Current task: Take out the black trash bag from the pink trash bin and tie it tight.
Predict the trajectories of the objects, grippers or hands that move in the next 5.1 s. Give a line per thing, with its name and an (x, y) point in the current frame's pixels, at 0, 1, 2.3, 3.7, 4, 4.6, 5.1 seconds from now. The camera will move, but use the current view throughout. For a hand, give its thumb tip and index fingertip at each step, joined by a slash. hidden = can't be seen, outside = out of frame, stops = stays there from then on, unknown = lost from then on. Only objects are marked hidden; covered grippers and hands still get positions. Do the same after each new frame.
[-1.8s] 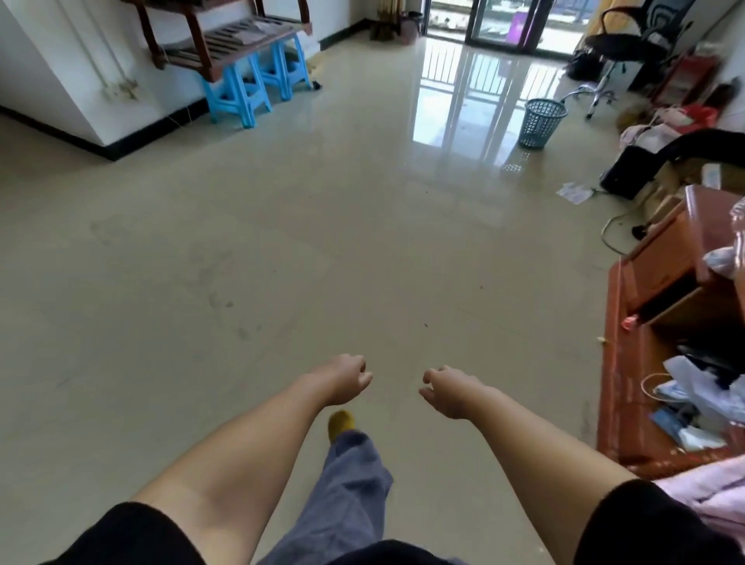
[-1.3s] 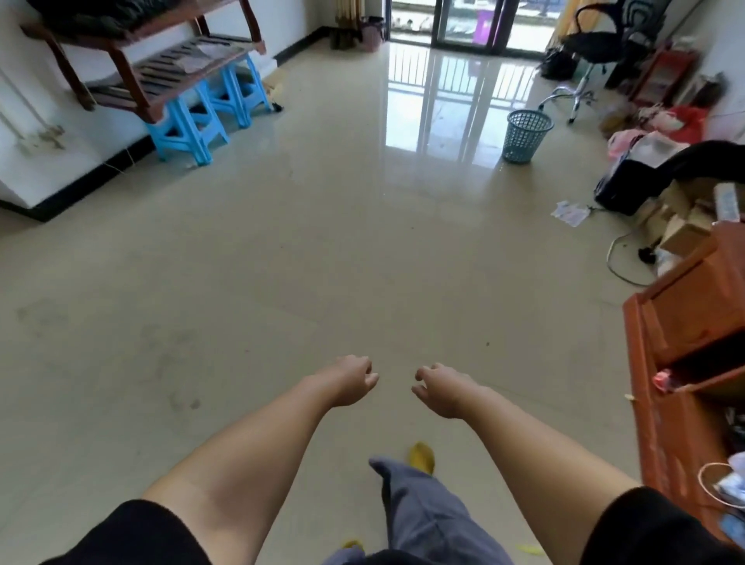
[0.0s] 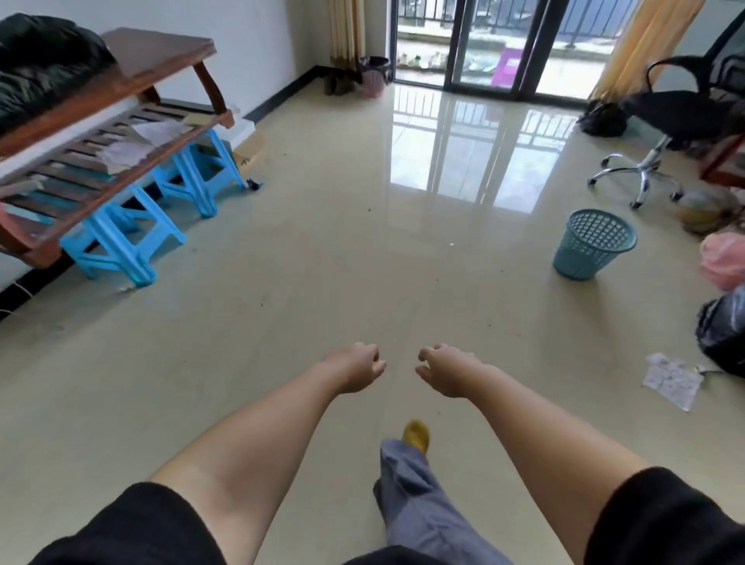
left hand: (383, 360)/(373, 360) (384, 113)/(379, 121) (362, 35)/(359, 42) (369, 12)/(366, 18) (369, 45)/(368, 47) (366, 67)/(368, 70) (360, 71)/(364, 74)
right hand: (417, 362)/(422, 355) (401, 125)/(405, 130) (381, 35)/(384, 41) (385, 16)/(388, 22) (381, 44)/(382, 49) (380, 68)/(380, 72) (382, 69)/(379, 71)

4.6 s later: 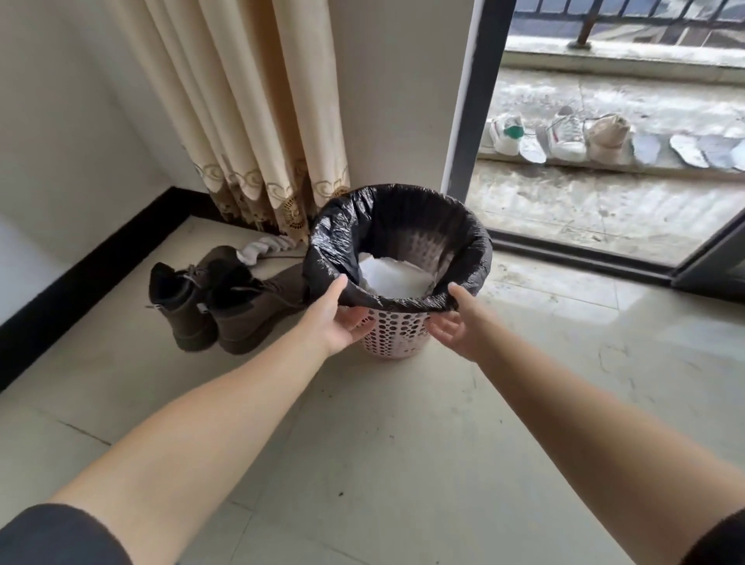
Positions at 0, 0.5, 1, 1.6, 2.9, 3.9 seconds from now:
black trash bag: (398, 247) (389, 267) (396, 269) (395, 268) (399, 287) (377, 311)
left hand: (353, 278)/(362, 289) (313, 307)/(339, 327) (336, 328)/(338, 325) (310, 284)/(319, 281) (321, 245)/(330, 242) (354, 245)/(359, 251)
right hand: (441, 285)/(435, 300) (454, 300)/(441, 322) (461, 318)/(450, 344) (486, 292)/(488, 296) (443, 276)/(428, 280) (395, 302)/(390, 306)

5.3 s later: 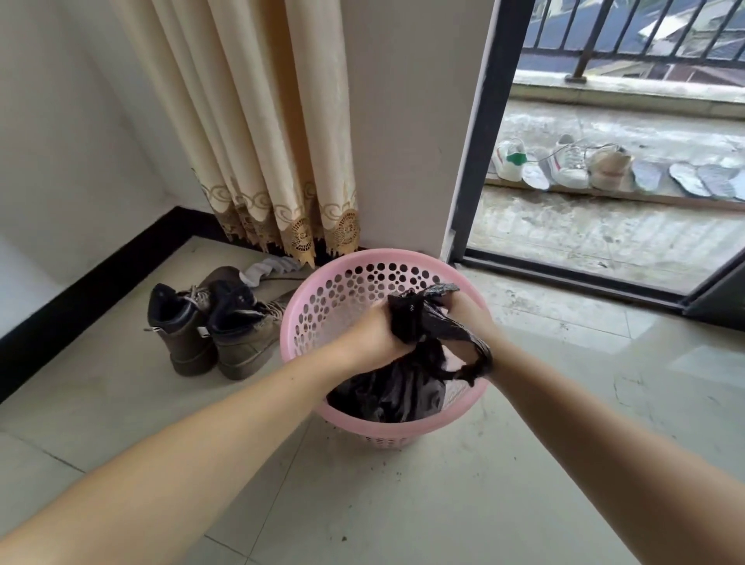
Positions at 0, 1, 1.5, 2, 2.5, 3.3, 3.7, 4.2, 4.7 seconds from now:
black trash bag: (402, 367) (383, 355) (441, 219) (503, 370) (464, 422) (446, 407) (450, 386) (437, 405) (435, 395)
pink perforated trash bin: (387, 347) (382, 347) (365, 295) (363, 276) stops
left hand: (425, 336)/(429, 306) (308, 331)/(286, 308) (333, 313)/(330, 311) (332, 283)/(328, 301) (473, 386)/(453, 325) (381, 308)/(396, 302) (411, 210)/(416, 205) (465, 256)/(492, 249) (420, 273)/(424, 275)
right hand: (414, 313)/(404, 308) (419, 294)/(404, 285) (517, 163)/(531, 144) (519, 282)/(517, 279) (455, 337)/(452, 351) (488, 304)/(489, 311) (535, 180)/(508, 182) (402, 296)/(409, 315) (443, 268)/(435, 293)

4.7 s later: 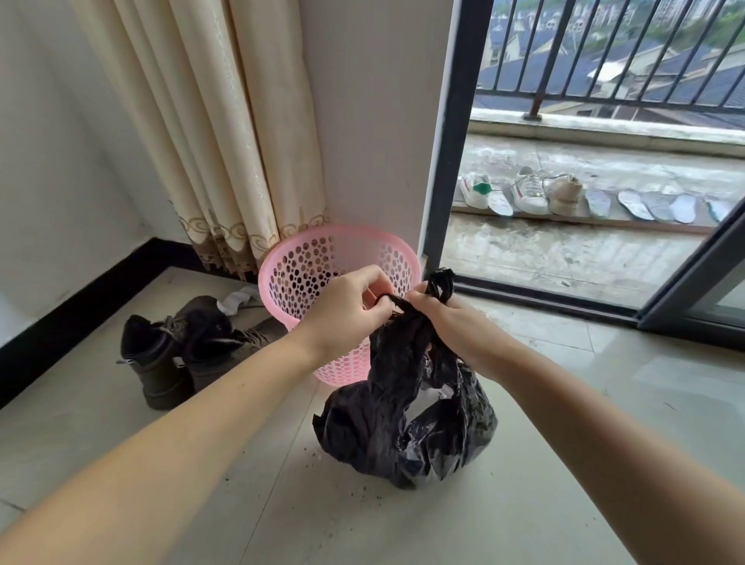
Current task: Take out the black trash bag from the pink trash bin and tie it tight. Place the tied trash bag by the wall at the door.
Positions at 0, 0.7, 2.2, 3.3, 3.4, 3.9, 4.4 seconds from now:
black trash bag: (405, 410) (406, 425) (401, 446) (415, 471) (414, 471) (428, 429) hidden
left hand: (388, 296)/(391, 298) (385, 341)/(404, 347) (320, 363)/(309, 373) (407, 410)/(391, 418) (406, 421)/(391, 430) (428, 372)/(421, 371) unknown
right hand: (408, 291)/(403, 314) (405, 352)/(406, 363) (504, 368)/(503, 382) (424, 408)/(432, 412) (424, 420)/(429, 420) (476, 372)/(485, 376) unknown

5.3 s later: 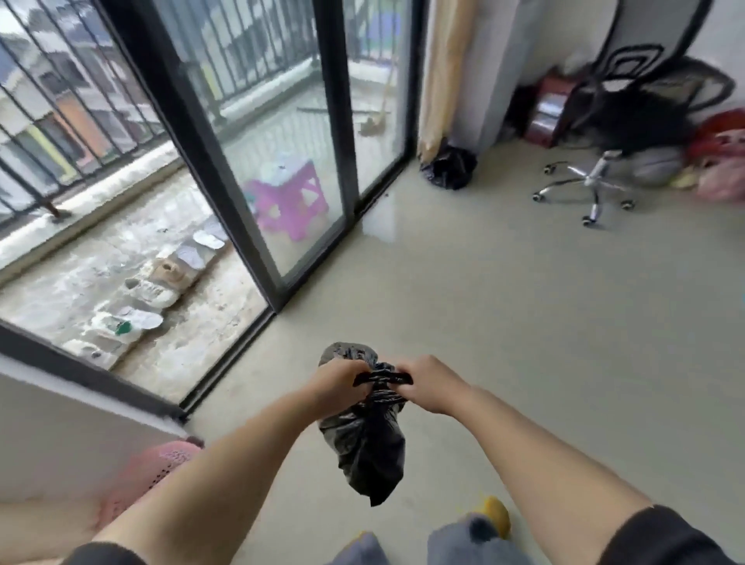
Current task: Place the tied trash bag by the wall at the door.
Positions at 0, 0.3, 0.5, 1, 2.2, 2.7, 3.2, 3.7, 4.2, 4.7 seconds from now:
black trash bag: (364, 429) (548, 464) (735, 548) outside outside outside hidden hidden hidden hidden
left hand: (369, 380)/(366, 383) (557, 408)/(542, 409) outside/(726, 476) outside outside outside unknown
right hand: (394, 384)/(396, 386) (588, 429)/(596, 437) outside outside outside outside unknown

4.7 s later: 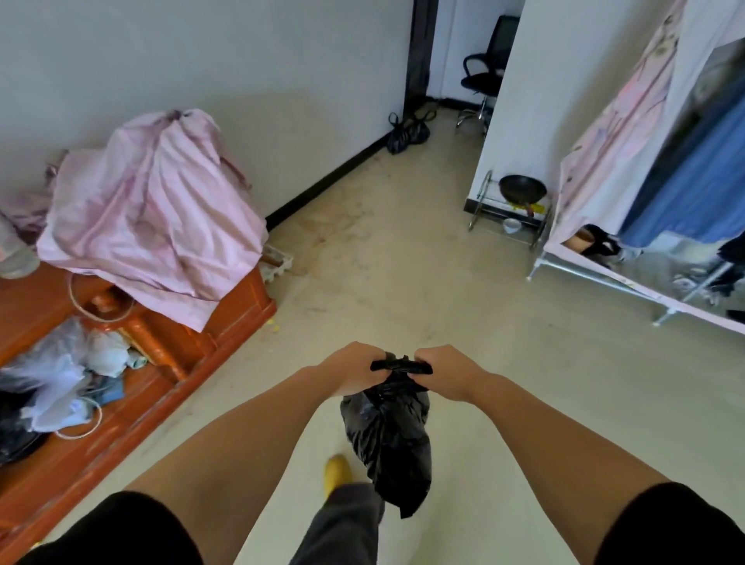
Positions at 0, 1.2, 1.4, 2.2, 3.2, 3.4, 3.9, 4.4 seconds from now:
black trash bag: (389, 436) (390, 140) (382, 125) (390, 80) (396, 66) (397, 68) (389, 95) (383, 126)
left hand: (385, 370)/(377, 378) (384, 121)/(380, 122) (382, 106)/(378, 107) (390, 66)/(387, 62) (396, 61)/(394, 65) (396, 64)/(394, 68) (380, 80)/(380, 83) (375, 87)/(372, 91)
right hand: (412, 372)/(427, 377) (395, 119)/(401, 116) (392, 106)/(397, 102) (398, 68)/(402, 67) (400, 56)/(402, 57) (400, 59)/(403, 61) (384, 91)/(385, 96) (386, 126)/(387, 129)

